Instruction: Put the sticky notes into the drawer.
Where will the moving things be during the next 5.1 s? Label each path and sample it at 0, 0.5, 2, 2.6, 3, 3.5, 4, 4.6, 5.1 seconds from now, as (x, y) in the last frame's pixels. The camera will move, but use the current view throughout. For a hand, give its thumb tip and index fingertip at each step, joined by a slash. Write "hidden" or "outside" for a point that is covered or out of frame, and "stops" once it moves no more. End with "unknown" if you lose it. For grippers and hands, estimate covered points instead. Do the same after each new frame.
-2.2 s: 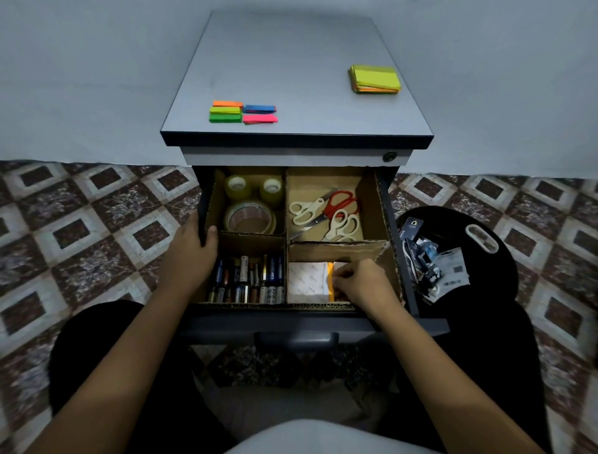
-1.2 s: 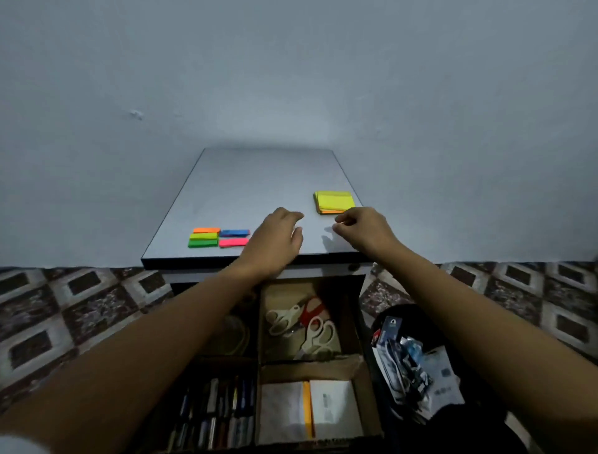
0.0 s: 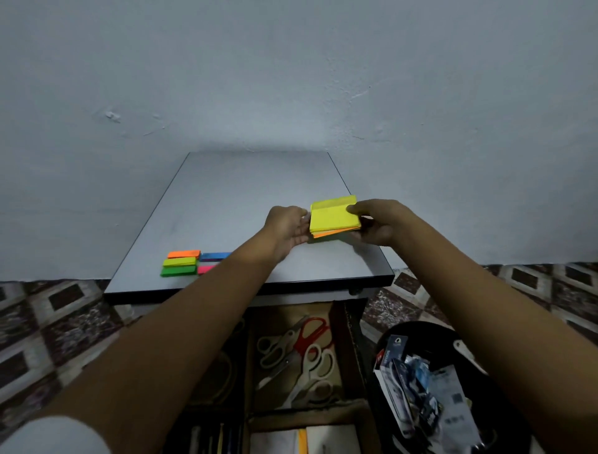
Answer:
yellow sticky note pad: (334, 214) (333, 311) (353, 404) (344, 418) (309, 446) outside outside outside outside
yellow sticky note pad: hidden hidden hidden hidden outside (239, 402) (237, 400) (242, 411) (269, 442)
orange sticky note pad with white backing: (332, 232) (331, 340) (338, 430) (332, 448) outside (247, 443) (244, 440) (250, 452) outside
pink sticky note pad: hidden hidden (315, 409) (308, 419) (266, 442) (203, 421) (199, 423) (204, 429) (231, 440)
left hand: (305, 214)/(312, 215) (295, 301)/(310, 301) (303, 447)/outside (292, 416)/(308, 432) (270, 423)/(282, 432) (204, 402)/(214, 407) (200, 401)/(211, 405) (205, 408)/(217, 412) (238, 426)/(243, 434)
right hand: (346, 213)/(350, 210) (351, 308)/(344, 306) (368, 397)/(363, 396) (360, 409)/(352, 401) (329, 422)/(331, 426) (341, 436)/(336, 441) (307, 452)/(310, 453) (310, 450)/outside (287, 449)/(286, 451)

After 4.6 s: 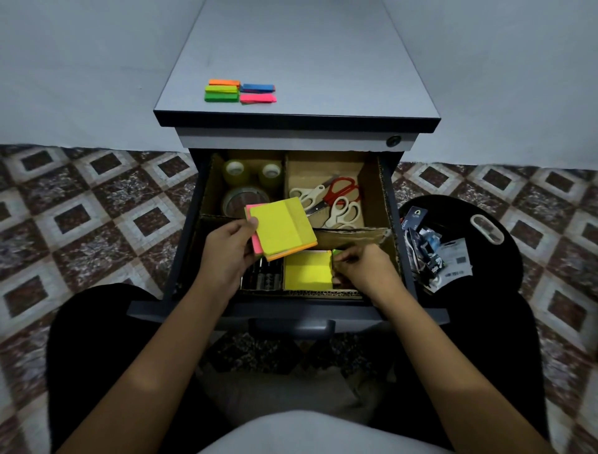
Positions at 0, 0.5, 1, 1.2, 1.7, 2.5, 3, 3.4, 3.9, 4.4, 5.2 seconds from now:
yellow sticky note pad: (283, 227) (307, 252) (329, 249) (331, 253) (313, 274) (315, 295) stops
green sticky note pad: hidden hidden hidden hidden hidden (269, 235) (294, 248) (332, 262) (371, 278) (352, 268) (352, 268)
orange sticky note pad with white backing: (291, 252) (304, 278) (286, 246) (269, 226) (266, 226) (301, 247) (325, 254) (376, 222) (390, 223) (382, 230) (338, 269)
pink sticky note pad: (253, 232) (276, 239) (278, 214) (249, 200) (246, 201) (294, 214) (306, 218) (373, 189) (384, 189) (373, 193) (267, 226)
left hand: (254, 219)/(263, 221) (282, 230)/(286, 234) (274, 228)/(281, 227) (246, 215)/(251, 217) (245, 216)/(249, 215) (280, 228)/(284, 229) (288, 236)/(295, 240) (298, 241)/(301, 246) (336, 263)/(340, 269) (334, 261)/(340, 265) (246, 223)/(249, 217)
right hand: (337, 261)/(332, 266) (321, 250)/(320, 251) (343, 240)/(338, 240) (346, 247)/(344, 247) (329, 266)/(333, 266) (321, 247)/(318, 252) (337, 242)/(338, 246) (386, 222)/(388, 224) (396, 223)/(398, 226) (391, 227)/(390, 230) (349, 260)/(352, 259)

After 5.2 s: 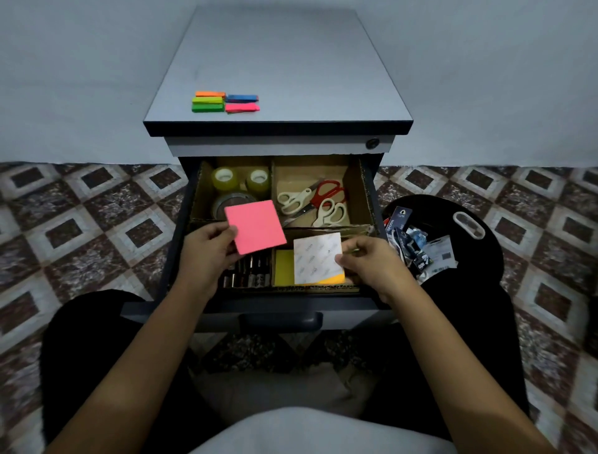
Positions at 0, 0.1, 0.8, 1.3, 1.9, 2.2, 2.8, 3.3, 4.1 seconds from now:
orange sticky note pad with white backing: (319, 259) (316, 261) (301, 266) (299, 266) (302, 274) stops
pink sticky note pad: (255, 227) (250, 226) (250, 228) (250, 228) (306, 239) (337, 258) (342, 264) stops
left hand: (234, 225)/(237, 219) (228, 227)/(230, 222) (230, 229)/(232, 223) (231, 229)/(234, 224) (285, 231)/(291, 230) (323, 253)/(324, 251) (319, 257)/(323, 255) (323, 250)/(328, 250) (189, 207)/(185, 194)
right hand: (335, 257)/(337, 255) (332, 259)/(336, 257) (326, 262)/(321, 268) (323, 259)/(318, 265) (369, 223)/(372, 204) (370, 225)/(380, 201) (371, 225)/(380, 202) (370, 226)/(379, 203) (317, 189)/(317, 176)

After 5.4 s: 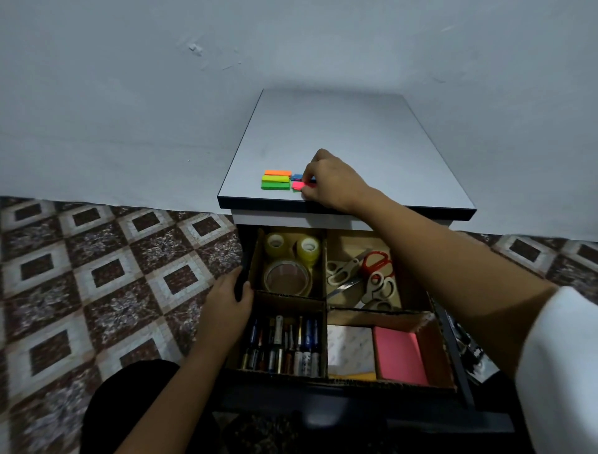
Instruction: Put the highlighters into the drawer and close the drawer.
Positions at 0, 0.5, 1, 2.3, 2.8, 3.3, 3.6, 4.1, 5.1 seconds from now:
pink sticky flag strip: (301, 186) (324, 178) (355, 321) (338, 355) (335, 360) (334, 359) (335, 359) (332, 365) (332, 365)
right hand: (300, 187)/(304, 176) (319, 180)/(323, 175) (348, 321)/(354, 322) (346, 340)/(338, 346) (338, 345)/(336, 348) (331, 346)/(336, 349) (334, 341)/(338, 354) (340, 342)/(335, 350) (302, 186)/(305, 179)

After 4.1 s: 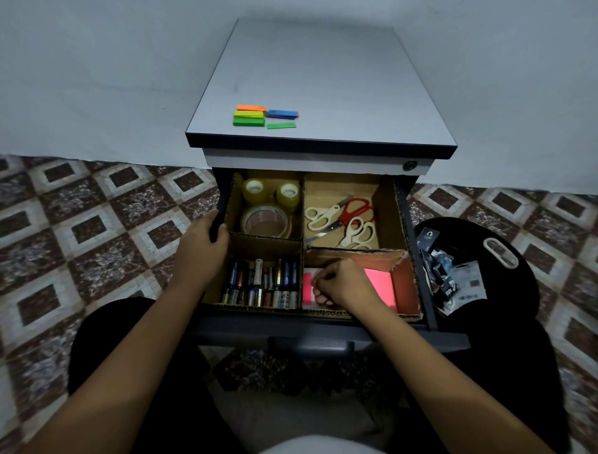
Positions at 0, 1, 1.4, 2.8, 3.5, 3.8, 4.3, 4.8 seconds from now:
thin green sticky flag strip: (281, 125) (274, 126) (280, 136) (310, 286) stops
right hand: (317, 281)/(312, 288) (277, 122)/(281, 115) (288, 131)/(284, 121) (314, 288)/(314, 291) (319, 282)/(314, 288) (312, 201)/(307, 208) (275, 110)/(281, 98) (278, 113)/(289, 113)

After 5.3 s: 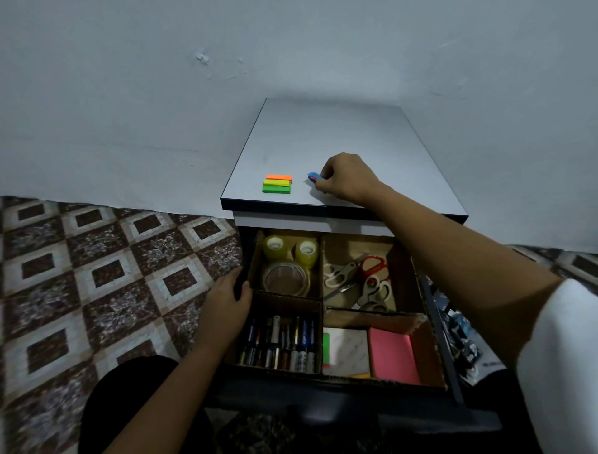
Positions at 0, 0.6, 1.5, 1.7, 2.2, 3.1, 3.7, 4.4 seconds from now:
blue sticky flag strip: (315, 177) (326, 183) (353, 298) (353, 330) (341, 342) (342, 351) (337, 351) (335, 353)
right hand: (315, 181)/(325, 183) (328, 190)/(331, 188) (354, 303)/(356, 302) (349, 332)/(357, 332) (339, 345)/(346, 348) (349, 345)/(351, 349) (342, 346)/(344, 352) (339, 348)/(337, 345)

